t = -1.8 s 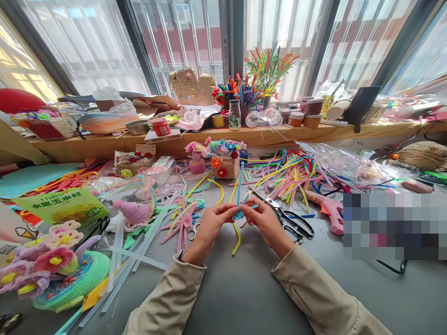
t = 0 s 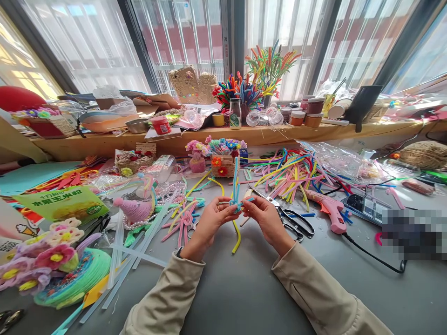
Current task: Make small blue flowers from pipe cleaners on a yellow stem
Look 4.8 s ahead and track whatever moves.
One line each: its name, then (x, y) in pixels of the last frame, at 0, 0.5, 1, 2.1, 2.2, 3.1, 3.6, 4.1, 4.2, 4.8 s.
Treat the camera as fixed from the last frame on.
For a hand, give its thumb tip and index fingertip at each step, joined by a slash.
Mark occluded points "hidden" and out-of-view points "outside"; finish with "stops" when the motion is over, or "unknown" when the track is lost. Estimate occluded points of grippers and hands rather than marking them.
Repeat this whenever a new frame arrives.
left hand: (238, 206)/(231, 201) (243, 212)/(236, 205) (236, 207)/(229, 201) (236, 206)/(231, 201) (236, 206)/(230, 201) (234, 205)/(231, 201) (235, 206)/(233, 201) (237, 208)/(239, 203) stops

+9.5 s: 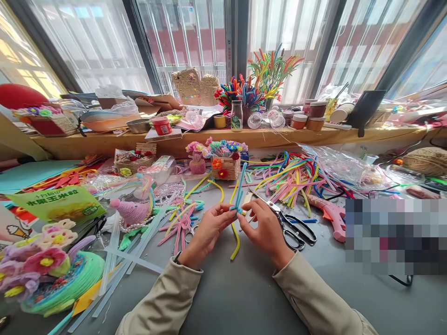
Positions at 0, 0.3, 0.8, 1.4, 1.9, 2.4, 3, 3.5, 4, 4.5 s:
light blue pipe cleaner flower: (237, 209) (237, 210) (238, 211) (238, 210) (238, 213) (239, 215) (240, 209) (239, 212) (239, 211) (246, 209)
left hand: (237, 212)/(235, 209) (237, 213)/(235, 207) (239, 214)/(238, 208) (240, 217)/(237, 208) (239, 213)/(236, 208) (241, 214)/(239, 211) (238, 211)/(240, 208) (239, 213)/(239, 209) (240, 212)/(239, 210) (239, 217)/(246, 212)
right hand: (242, 216)/(241, 212) (243, 212)/(239, 212) (243, 209)/(241, 212) (244, 209)/(243, 212) (244, 210)/(243, 212) (245, 208)/(244, 215) (249, 206)/(246, 203) (247, 212)/(242, 212) (245, 212)/(245, 214) (246, 210)/(246, 210)

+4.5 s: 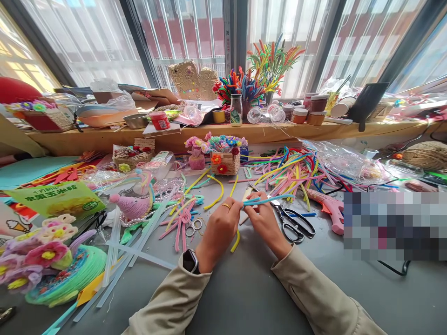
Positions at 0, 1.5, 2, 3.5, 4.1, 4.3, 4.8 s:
light blue pipe cleaner flower: (246, 203) (237, 207) (238, 206) (237, 204) (241, 205) stops
left hand: (239, 211)/(246, 206) (240, 208)/(238, 205) (240, 207)/(239, 204) (242, 207)/(236, 204) (241, 206)/(238, 204) (243, 206)/(242, 204) (240, 207)/(240, 208)

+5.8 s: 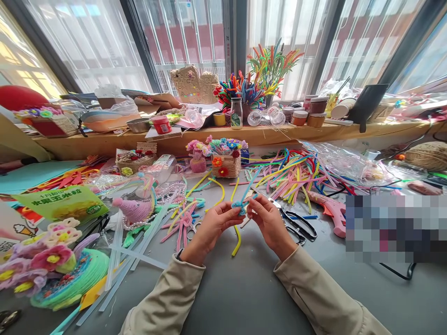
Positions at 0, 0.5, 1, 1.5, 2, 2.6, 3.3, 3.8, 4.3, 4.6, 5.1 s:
right hand: (251, 201)/(251, 204) (248, 202)/(250, 200) (246, 207)/(244, 204) (247, 211)/(240, 210) (248, 210)/(241, 209) (245, 209)/(243, 209) (246, 205)/(247, 208) (245, 207)/(245, 212) (248, 206)/(245, 202) (247, 210)/(241, 206) (246, 209)/(245, 213)

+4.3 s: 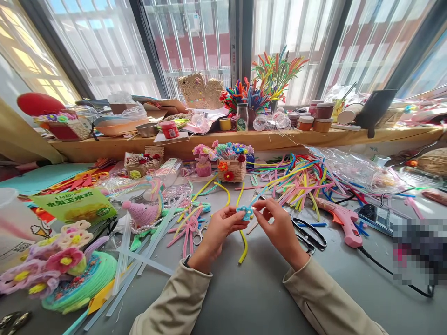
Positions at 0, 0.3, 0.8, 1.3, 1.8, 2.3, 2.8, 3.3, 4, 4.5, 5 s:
left hand: (245, 213)/(243, 212) (247, 214)/(243, 214) (247, 213)/(243, 215) (247, 218)/(251, 218) (247, 220)/(256, 218) (245, 210)/(242, 211) unknown
right hand: (256, 212)/(252, 207) (255, 216)/(248, 212) (254, 215)/(252, 219) (253, 213)/(257, 219) (253, 217)/(255, 222) (255, 213)/(252, 207) (254, 216)/(249, 213) (253, 216)/(251, 218) stops

